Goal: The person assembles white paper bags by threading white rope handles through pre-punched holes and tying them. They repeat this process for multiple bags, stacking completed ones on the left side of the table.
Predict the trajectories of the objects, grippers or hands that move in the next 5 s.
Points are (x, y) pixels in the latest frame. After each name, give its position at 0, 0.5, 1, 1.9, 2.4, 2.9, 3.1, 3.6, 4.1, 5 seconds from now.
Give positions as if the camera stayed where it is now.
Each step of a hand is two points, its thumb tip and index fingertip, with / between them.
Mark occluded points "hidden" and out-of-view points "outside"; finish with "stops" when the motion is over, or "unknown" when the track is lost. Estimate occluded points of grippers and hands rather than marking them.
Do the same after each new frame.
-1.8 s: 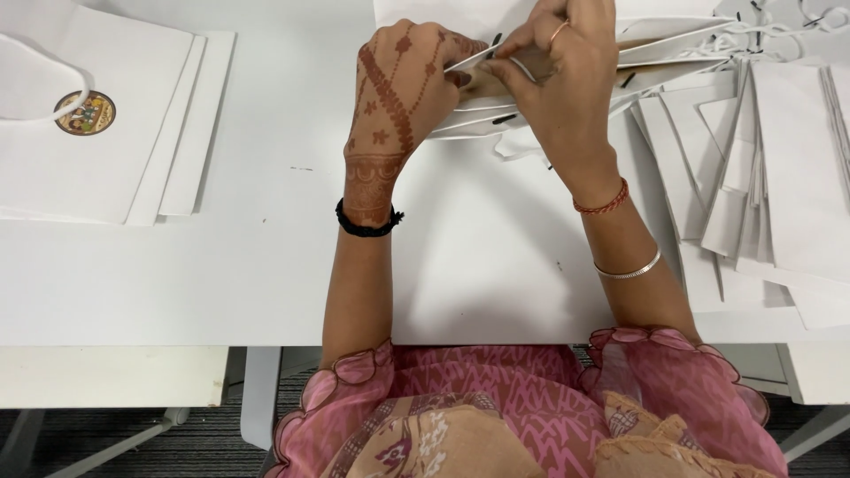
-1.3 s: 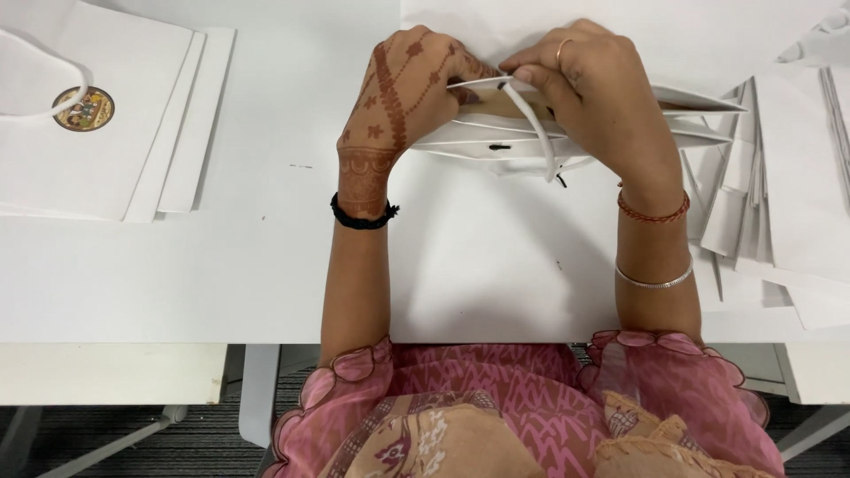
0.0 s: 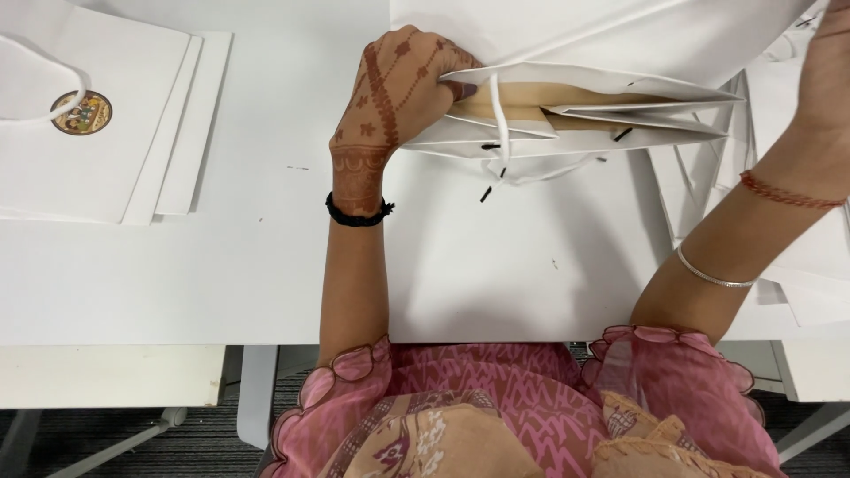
white paper bag: (564, 104) (554, 112) (545, 102) (549, 91) (532, 95) (511, 88) (507, 96) (497, 104) (493, 109) (495, 87)
white rope handle with black tips: hidden hidden (642, 44) (607, 71) (607, 71) (607, 71) (573, 93) (607, 60) (587, 66) (530, 66)
white rope handle with black tips: (503, 139) (503, 139) (503, 139) (464, 164) (659, 177) hidden hidden hidden hidden hidden
left hand: (462, 87)/(471, 72) (441, 96)/(459, 87) (443, 83)/(458, 72) (458, 79)/(473, 56) (436, 75)/(450, 62) (402, 71)/(437, 59) (402, 73)/(430, 65) (400, 78)/(427, 73) (404, 88)/(427, 79) (484, 66)/(448, 45)

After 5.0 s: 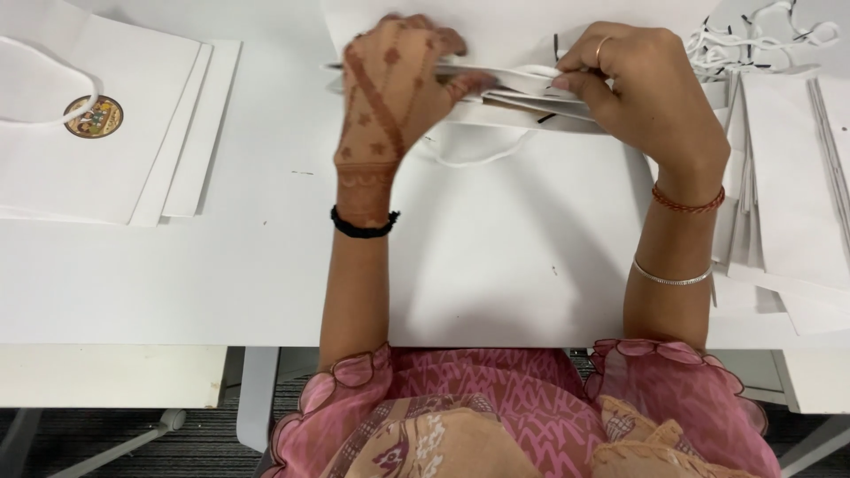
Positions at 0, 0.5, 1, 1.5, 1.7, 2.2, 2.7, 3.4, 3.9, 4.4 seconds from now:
white paper bag: (497, 90) (497, 102) (488, 101) (479, 104) (491, 104) (496, 109) (508, 105) (491, 98) (479, 104) (476, 100)
white rope handle with black tips: (529, 70) (563, 68) (553, 72) (572, 80) (574, 77) (560, 91) (585, 84) (564, 77) (547, 71) (545, 76)
left hand: (486, 70)/(451, 50) (551, 85)/(532, 50) (535, 77)/(526, 56) (517, 93)/(541, 83) (525, 95)/(557, 69) (524, 92)/(547, 64) (523, 100)/(562, 44) (513, 81)/(561, 66) (524, 73)/(545, 62) (518, 68)/(536, 51)
right hand: (560, 78)/(567, 77) (575, 73)/(590, 70) (573, 79)/(584, 75) (634, 12)/(634, 31) (618, 24)/(601, 18) (582, 87)/(568, 81) (579, 86)/(588, 73) (602, 67)/(601, 48) (562, 88)/(572, 77) (562, 91)/(579, 83)

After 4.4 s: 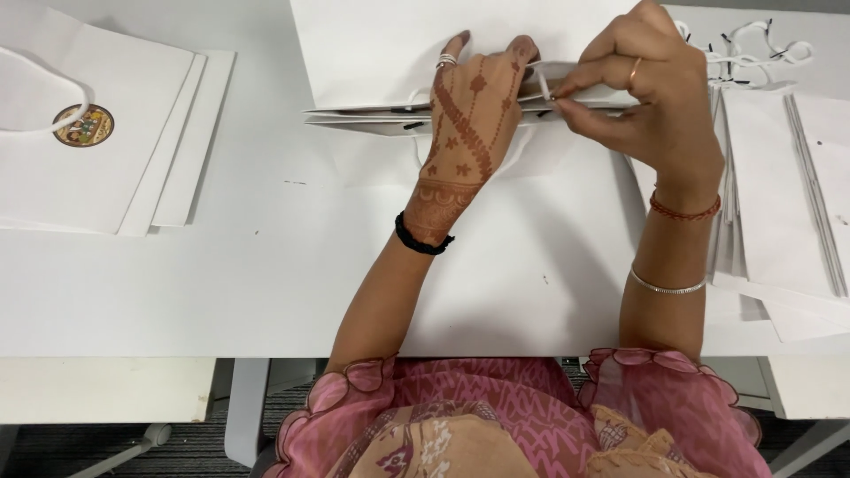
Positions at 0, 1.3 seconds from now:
white paper bag: (471, 106) (485, 122)
white rope handle with black tips: (542, 82) (610, 94)
left hand: (512, 76)/(530, 60) (546, 106)/(535, 74)
right hand: (555, 99)/(572, 91) (719, 33)/outside

